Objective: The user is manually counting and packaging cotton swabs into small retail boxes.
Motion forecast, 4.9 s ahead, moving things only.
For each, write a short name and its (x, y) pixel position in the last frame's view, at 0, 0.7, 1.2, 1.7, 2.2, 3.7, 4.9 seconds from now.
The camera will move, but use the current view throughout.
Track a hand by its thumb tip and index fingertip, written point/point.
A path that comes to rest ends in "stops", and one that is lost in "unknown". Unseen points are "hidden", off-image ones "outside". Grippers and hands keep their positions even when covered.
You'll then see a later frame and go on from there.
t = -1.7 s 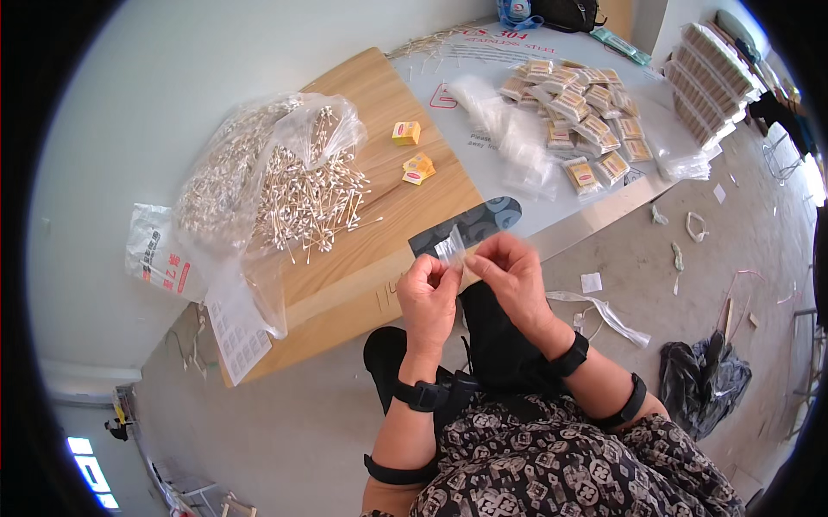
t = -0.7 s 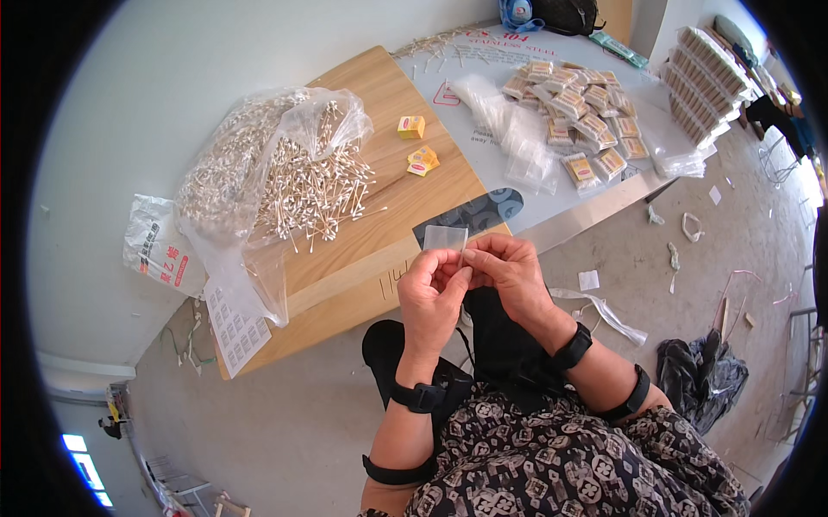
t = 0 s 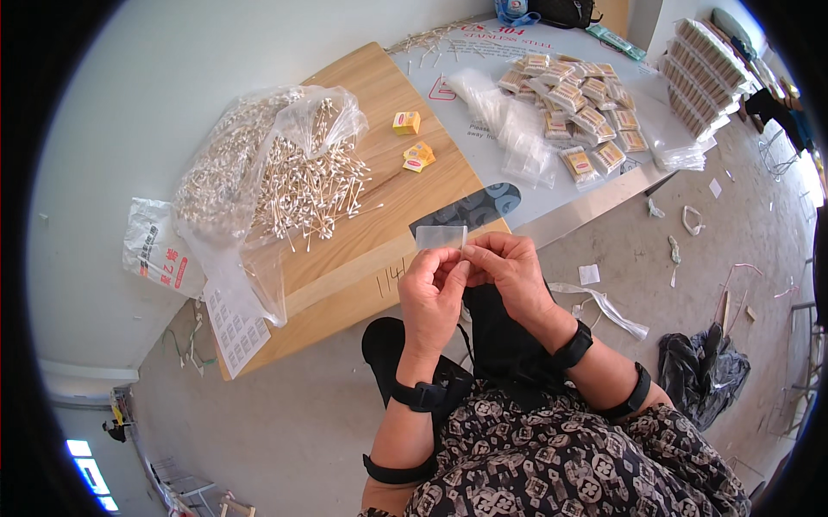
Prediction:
small clear plastic bag: (441, 240) (443, 240) (442, 239) (443, 238) (441, 240) (472, 240) (512, 208)
left hand: (466, 262)/(459, 256) (462, 262)/(460, 259) (471, 270)/(464, 255) (465, 267)/(461, 254) (462, 264)/(460, 255) (451, 247)/(452, 245) (500, 189)/(507, 183)
right hand: (466, 246)/(460, 253) (461, 249)/(461, 257) (462, 251)/(459, 256) (461, 253)/(456, 257) (465, 250)/(457, 258) (478, 263)/(486, 268) (517, 210)/(518, 210)

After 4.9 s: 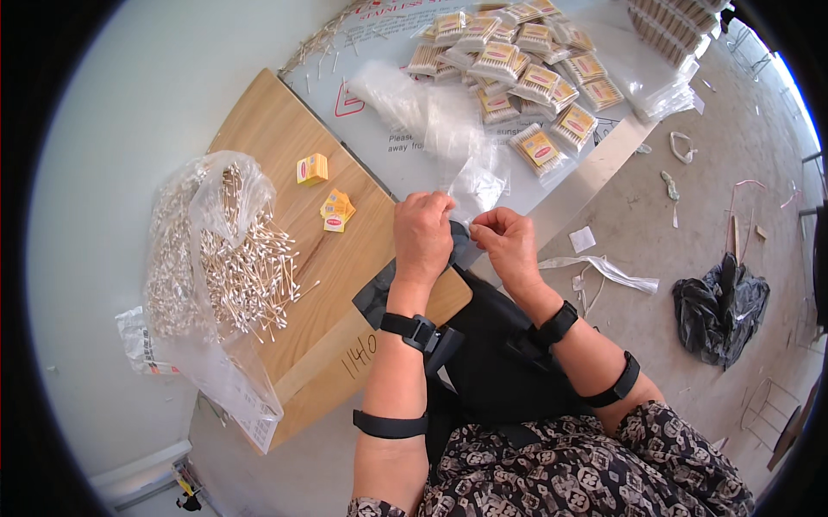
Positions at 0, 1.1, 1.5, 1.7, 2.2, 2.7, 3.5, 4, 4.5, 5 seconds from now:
small clear plastic bag: (463, 233) (447, 250) (451, 237) (439, 245) stops
bunch of cotton swabs: hidden hidden hidden (302, 293) (343, 315) (351, 314) (351, 320) (354, 318) (359, 304) (358, 315)
left hand: (443, 212)/(450, 203) (412, 238)/(408, 236) (314, 288)/(295, 278) (313, 297)/(304, 293) (347, 326)/(331, 319) (357, 327)/(336, 319) (336, 351)/(328, 351) (349, 333)/(331, 321) (360, 322)/(344, 298) (384, 328)/(338, 315)
right hand: (471, 228)/(473, 227) (442, 273)/(453, 274) (468, 267)/(479, 265) (442, 294)/(448, 289) (371, 295)/(368, 289) (370, 307)/(358, 294) (365, 304)/(363, 301) (368, 305)/(357, 297) (377, 298)/(361, 289) (375, 299)/(368, 297)

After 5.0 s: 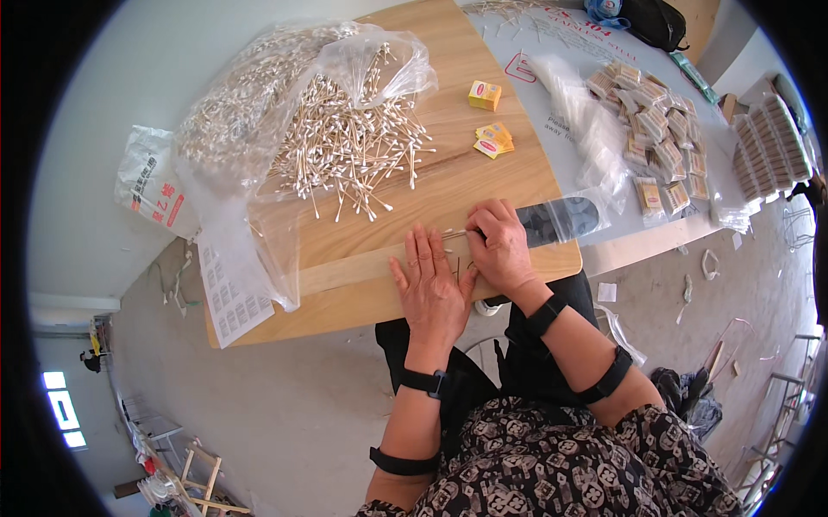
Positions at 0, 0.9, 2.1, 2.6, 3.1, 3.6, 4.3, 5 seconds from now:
left hand: (468, 265)/(432, 229) (425, 231)/(411, 209) (377, 215)/(364, 217) (399, 243)/(394, 248) (411, 241)/(407, 238) (406, 239)/(399, 240) (366, 209)/(353, 208) (364, 228)/(366, 241)
right hand: (480, 233)/(477, 227) (476, 217)/(469, 200) (473, 256)/(465, 237) stops

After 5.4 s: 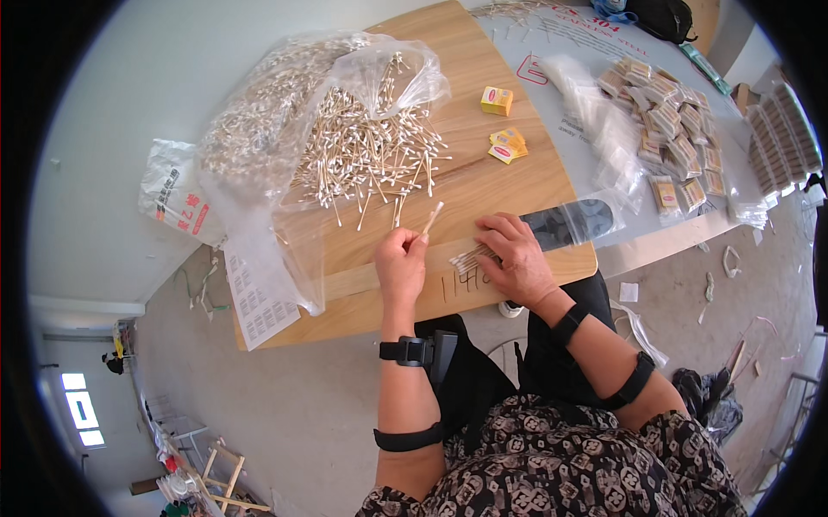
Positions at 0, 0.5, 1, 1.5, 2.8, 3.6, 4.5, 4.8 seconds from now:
bunch of cotton swabs: (470, 258) (471, 257) (470, 252) (468, 258) (473, 255) (488, 246) (489, 251) (485, 255)
left hand: (422, 235)/(422, 242) (448, 250)/(440, 247) (451, 256)/(445, 251) (398, 230)/(389, 232) (441, 242)/(435, 235) (497, 265)/(467, 219) (463, 219)/(468, 206) (450, 231)/(452, 212)
right hand: (485, 259)/(482, 240) (482, 259)/(479, 225) (476, 264)/(477, 231) (476, 266)/(475, 236) (492, 246)/(490, 219) (517, 216)/(508, 205) (512, 198)/(502, 186) (511, 214)/(498, 201)

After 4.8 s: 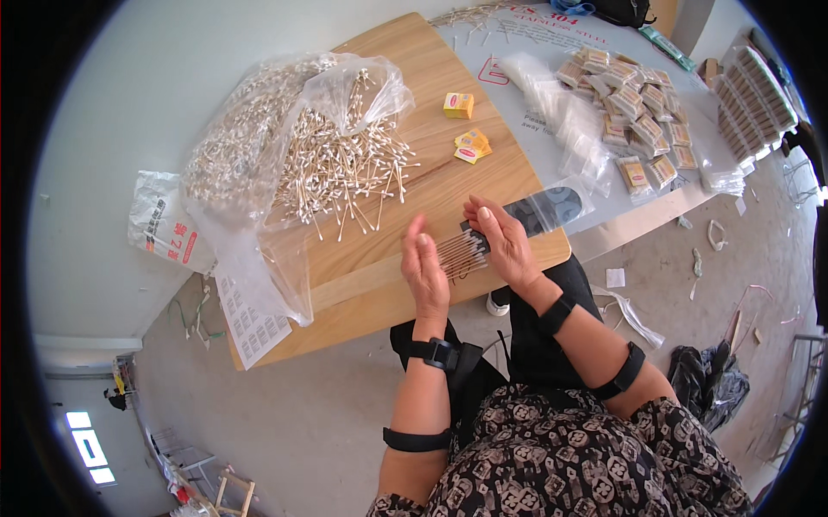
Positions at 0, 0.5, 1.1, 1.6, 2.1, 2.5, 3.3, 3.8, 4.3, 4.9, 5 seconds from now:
bunch of cotton swabs: (459, 253) (464, 251) (467, 249) (498, 223) (503, 224) (505, 224) (511, 225) (519, 221) stops
left hand: (421, 233)/(424, 216) (450, 243)/(428, 215) (437, 240)/(422, 217) (472, 206)/(460, 188) (518, 248)/(493, 208) (519, 251)/(495, 210) (523, 259)/(506, 213) (526, 249)/(513, 205) (526, 239)/(514, 201) (523, 244)/(519, 235) (522, 243)/(518, 235)
right hand: (479, 210)/(467, 200) (481, 237)/(480, 205) (487, 222)/(484, 199) (509, 197)/(503, 180) (522, 241)/(510, 204) (522, 239)/(512, 206) (536, 217)/(540, 220) stops

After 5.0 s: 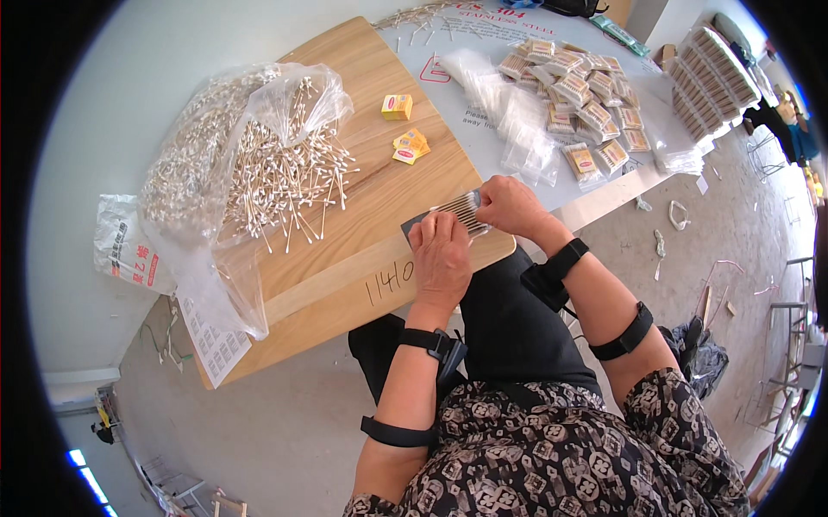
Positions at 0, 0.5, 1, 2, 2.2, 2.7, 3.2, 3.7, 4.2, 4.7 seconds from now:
dark patterned card with rounded end: (463, 212) (463, 212) (463, 212) (482, 202) stops
left hand: (468, 239)/(463, 231) (474, 233)/(463, 218) (477, 231)/(427, 201) (425, 203)/(410, 188) (427, 201)/(412, 188) (479, 215)/(441, 185) (497, 237)/(458, 195) (471, 248)/(427, 210) (481, 242)/(433, 205) (477, 238)/(438, 202)
right hand: (484, 212)/(489, 210) (481, 211)/(488, 210) (479, 218)/(484, 214) (489, 198)/(488, 193) (487, 199)/(486, 193) (490, 198)/(487, 196) (490, 204)/(487, 198) (491, 210)/(489, 204) (492, 196)/(486, 197) (490, 196)/(486, 199)

